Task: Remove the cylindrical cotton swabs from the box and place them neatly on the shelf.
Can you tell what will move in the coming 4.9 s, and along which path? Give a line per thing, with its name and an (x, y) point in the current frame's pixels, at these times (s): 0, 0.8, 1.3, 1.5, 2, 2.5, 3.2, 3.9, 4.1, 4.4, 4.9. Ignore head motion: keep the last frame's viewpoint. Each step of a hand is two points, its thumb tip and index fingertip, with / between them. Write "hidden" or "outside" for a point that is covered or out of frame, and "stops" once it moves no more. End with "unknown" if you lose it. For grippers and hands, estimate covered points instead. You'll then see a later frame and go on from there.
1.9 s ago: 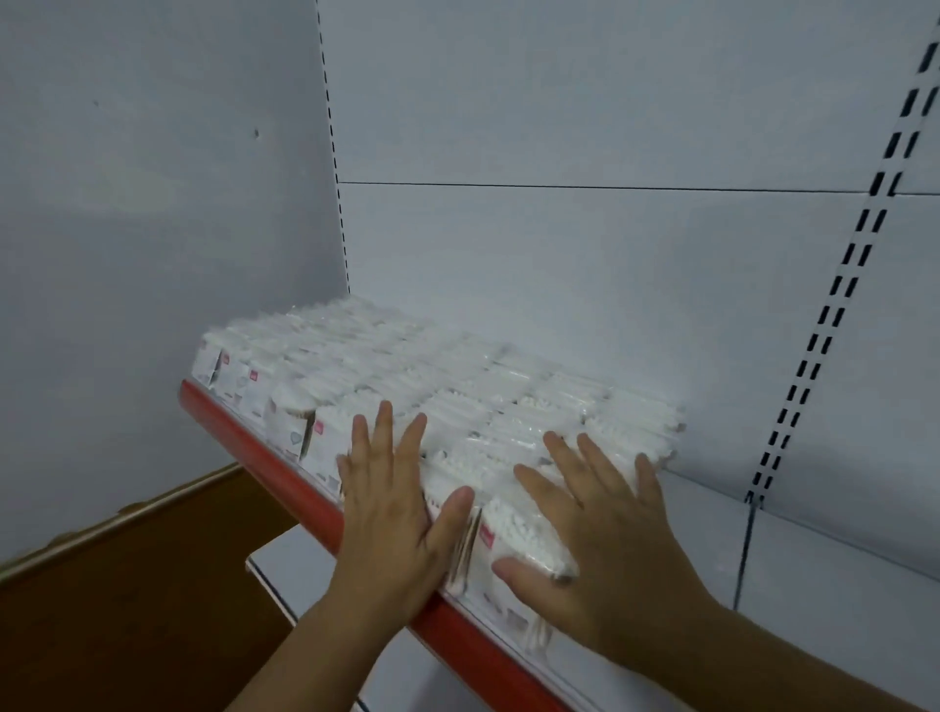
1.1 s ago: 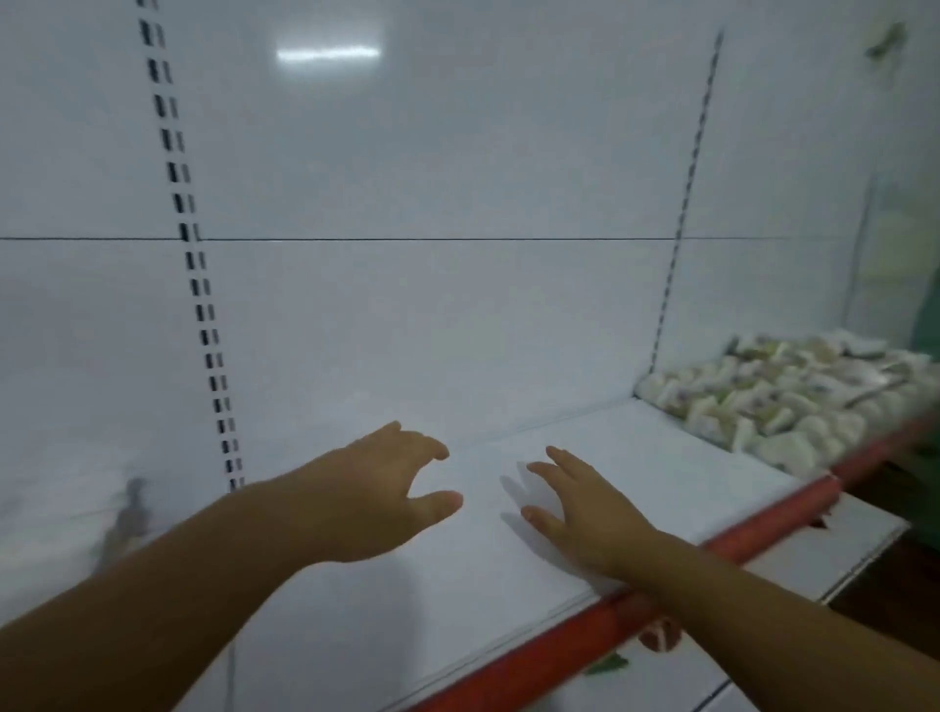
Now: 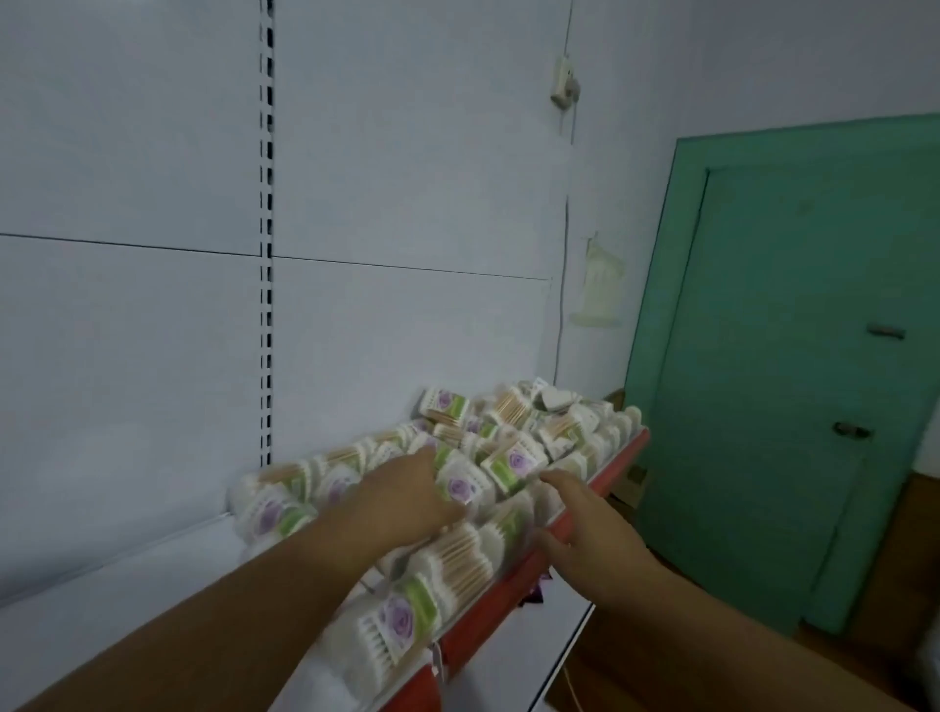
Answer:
heart-shaped cotton swab pack: (461, 484) (526, 412) (455, 379) (359, 415) hidden hidden hidden hidden hidden hidden hidden
heart-shaped cotton swab pack: hidden (524, 407) (452, 385) (371, 410) hidden hidden hidden hidden hidden hidden hidden
heart-shaped cotton swab pack: hidden hidden (557, 399) (506, 405) outside hidden hidden hidden hidden hidden hidden
left hand: (468, 508)/(439, 445) (532, 428)/(522, 417) (464, 368)/(462, 385) (369, 403)/(370, 403) unknown
right hand: (525, 519)/(528, 467) (541, 396)/(536, 387) (566, 399)/(553, 377) (521, 391)/(506, 394) outside unknown

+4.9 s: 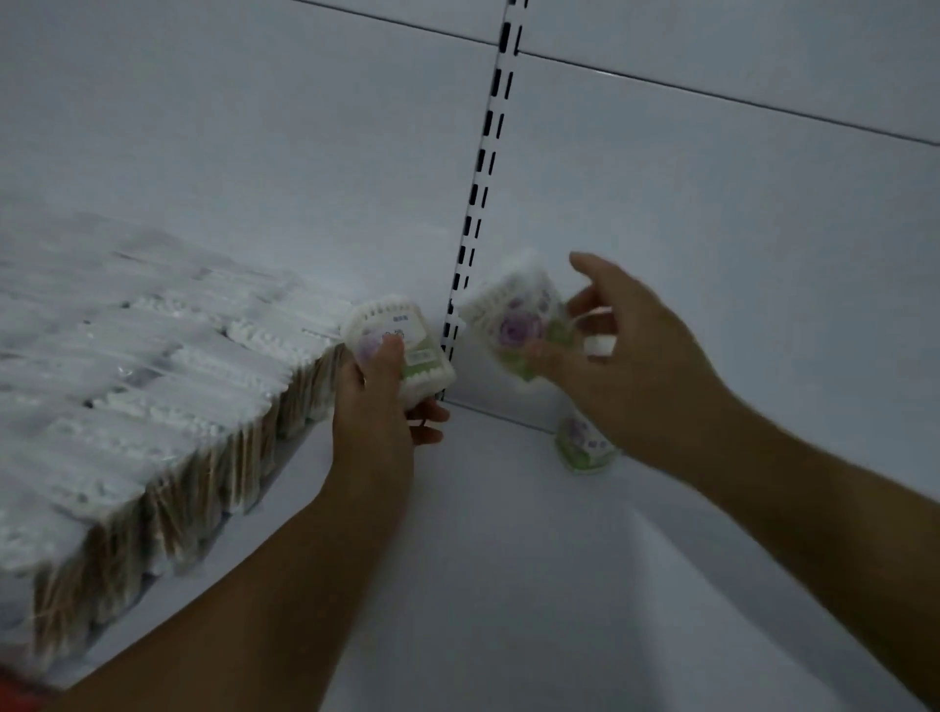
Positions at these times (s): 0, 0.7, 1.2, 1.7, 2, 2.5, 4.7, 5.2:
heart-shaped cotton swab pack: (399, 349) (437, 362) (471, 383) (531, 454) (545, 452) (690, 405) hidden hidden
heart-shaped cotton swab pack: (517, 319) (509, 426) (561, 388) (561, 388) (561, 388) (504, 391) hidden hidden
heart-shaped cotton swab pack: (586, 440) (586, 440) (588, 419) (583, 416) (570, 413) stops
left hand: (388, 334)/(405, 345) (447, 347)/(437, 358) (490, 383)/(481, 368) (565, 466)/(547, 425) (587, 493)/(566, 422) (497, 434)/(477, 378) unknown
right hand: (519, 345)/(549, 262) (505, 453)/(545, 429) (595, 425)/(608, 392) (611, 430)/(614, 400) (647, 386)/(642, 359) (690, 401)/(723, 356) unknown

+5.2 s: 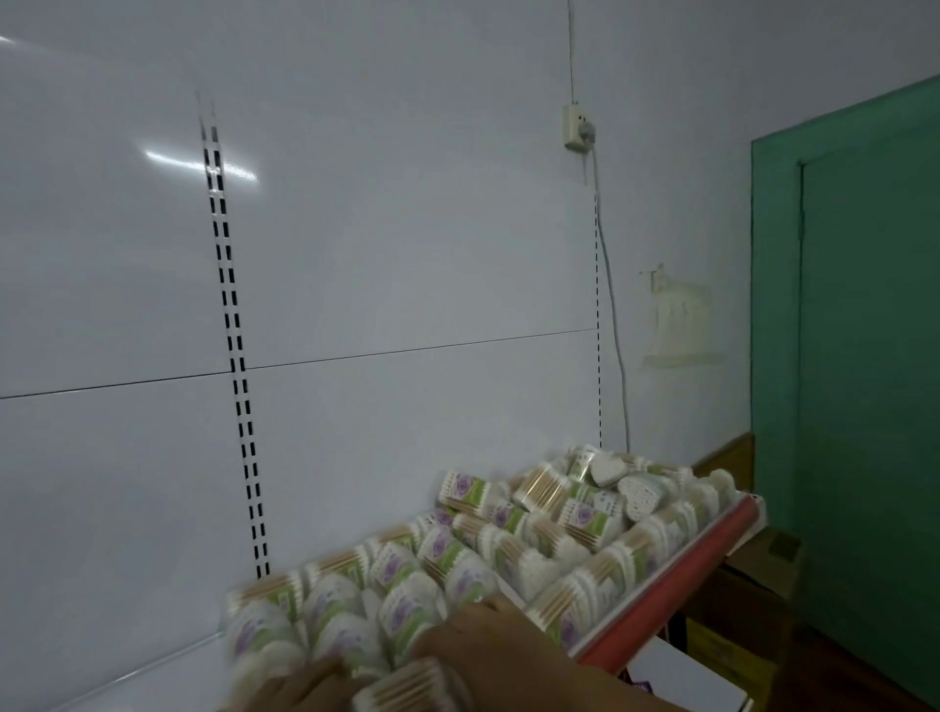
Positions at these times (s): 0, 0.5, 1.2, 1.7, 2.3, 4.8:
heart-shaped cotton swab pack: hidden hidden (334, 497) outside outside outside
heart-shaped cotton swab pack: hidden hidden (384, 611) outside outside outside

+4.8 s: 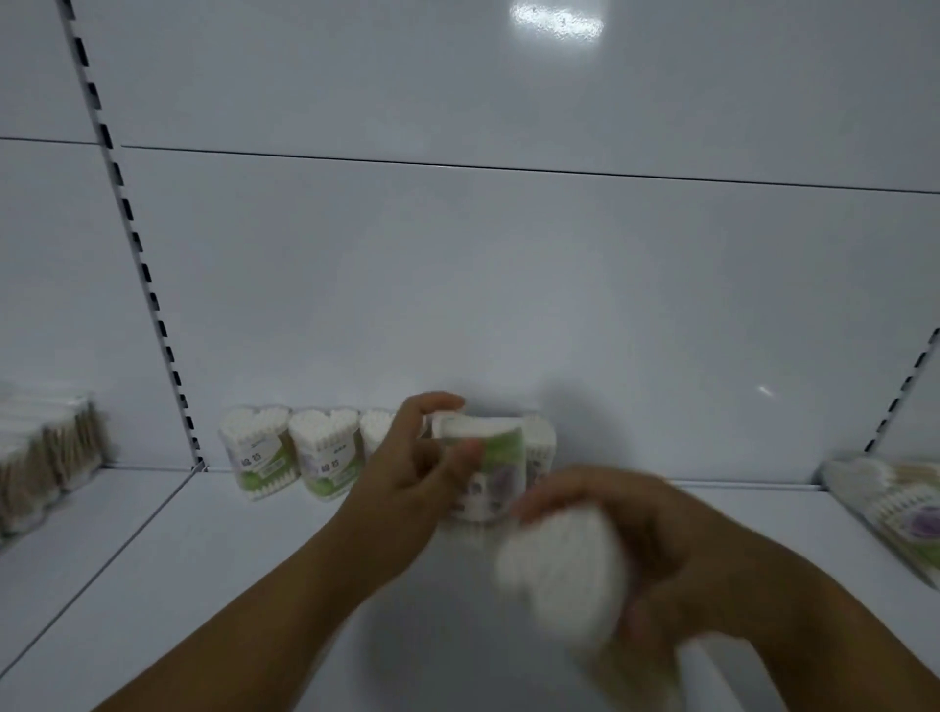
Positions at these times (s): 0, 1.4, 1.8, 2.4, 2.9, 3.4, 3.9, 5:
heart-shaped cotton swab pack: (485, 470) (525, 449) stops
heart-shaped cotton swab pack: (566, 575) (580, 484) (584, 460) (641, 419) (646, 438) (591, 460) (587, 452) (587, 452)
heart-shaped cotton swab pack: hidden (473, 526) (489, 515) (506, 499) (495, 572) (263, 513) (246, 485) hidden
left hand: (491, 439)/(471, 411) (476, 559)/(487, 466) (494, 551)/(497, 457) (509, 542)/(538, 442) (505, 609)/(523, 516) (282, 517)/(305, 460) (198, 521)/(228, 460) outside
right hand: (571, 638)/(507, 543) (611, 437)/(557, 428) (627, 427)/(574, 424) (698, 391)/(634, 386) (644, 422)/(688, 402) (601, 448)/(629, 412) (644, 446)/(638, 450) outside

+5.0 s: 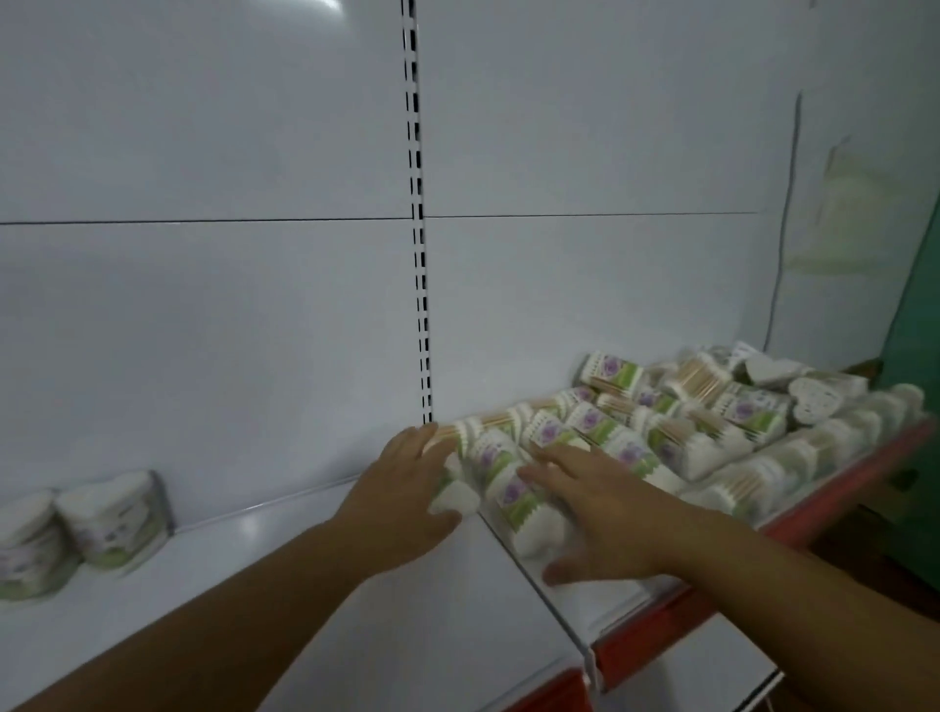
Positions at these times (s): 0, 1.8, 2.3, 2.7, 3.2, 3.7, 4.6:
heart-shaped cotton swab pack: (452, 492) (108, 708) outside outside outside outside outside
heart-shaped cotton swab pack: hidden (86, 583) outside outside outside outside hidden
heart-shaped cotton swab pack: (526, 511) (254, 564) outside outside outside outside outside
left hand: (464, 503)/(453, 427) (50, 699)/(57, 608) outside outside outside outside outside
right hand: (537, 575)/(512, 458) (166, 660)/(157, 558) outside outside outside outside outside

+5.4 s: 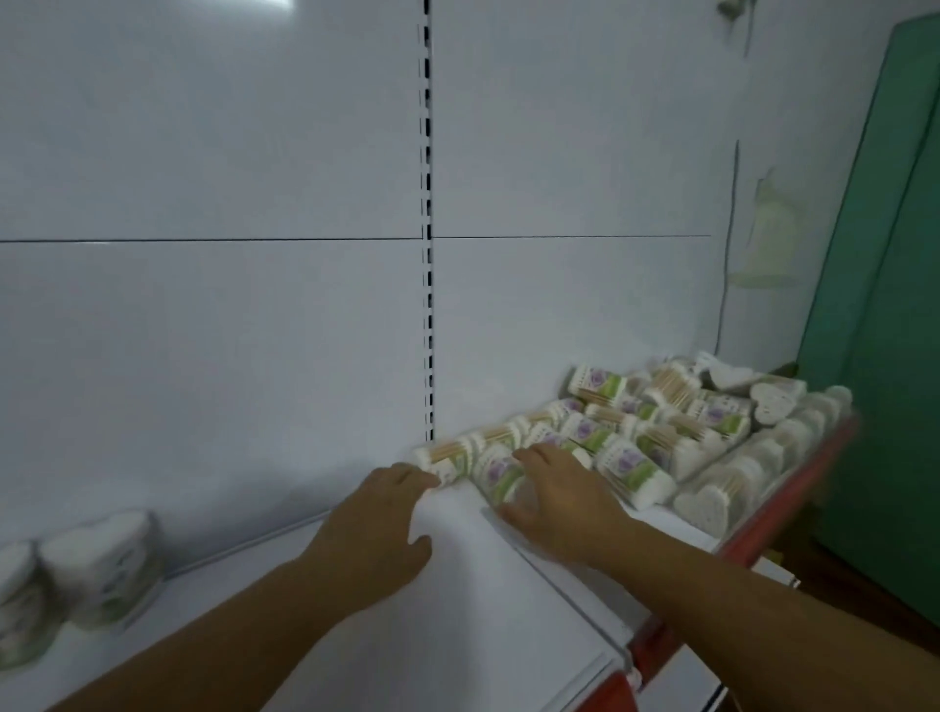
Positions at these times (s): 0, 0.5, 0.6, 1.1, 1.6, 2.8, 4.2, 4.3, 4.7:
heart-shaped cotton swab pack: (445, 461) (447, 462) (433, 463) (228, 524) (229, 516) (120, 560) stops
heart-shaped cotton swab pack: (502, 477) (505, 497) (507, 486) (380, 517) (368, 544) (215, 529) stops
heart-shaped cotton swab pack: (495, 439) (495, 439) (495, 439) (495, 439) (495, 439) (480, 471) (43, 597) outside outside
heart-shaped cotton swab pack: hidden hidden hidden hidden hidden hidden (230, 547) outside outside
heart-shaped cotton swab pack: hidden hidden hidden (558, 452) (558, 452) (558, 452) (459, 548) (338, 604) outside
left hand: (434, 525)/(443, 465) (442, 489)/(434, 450) (429, 480)/(423, 440) (240, 507)/(232, 470) (268, 475)/(256, 453) (568, 445)/(546, 440) (106, 549)/(217, 497) outside/(19, 512) outside
right hand: (494, 501)/(510, 449) (529, 500)/(529, 446) (528, 513)/(517, 441) (383, 568)/(384, 472) (341, 612)/(356, 493) (621, 434)/(618, 406) (481, 605)/(413, 524) (356, 711)/(281, 616) outside

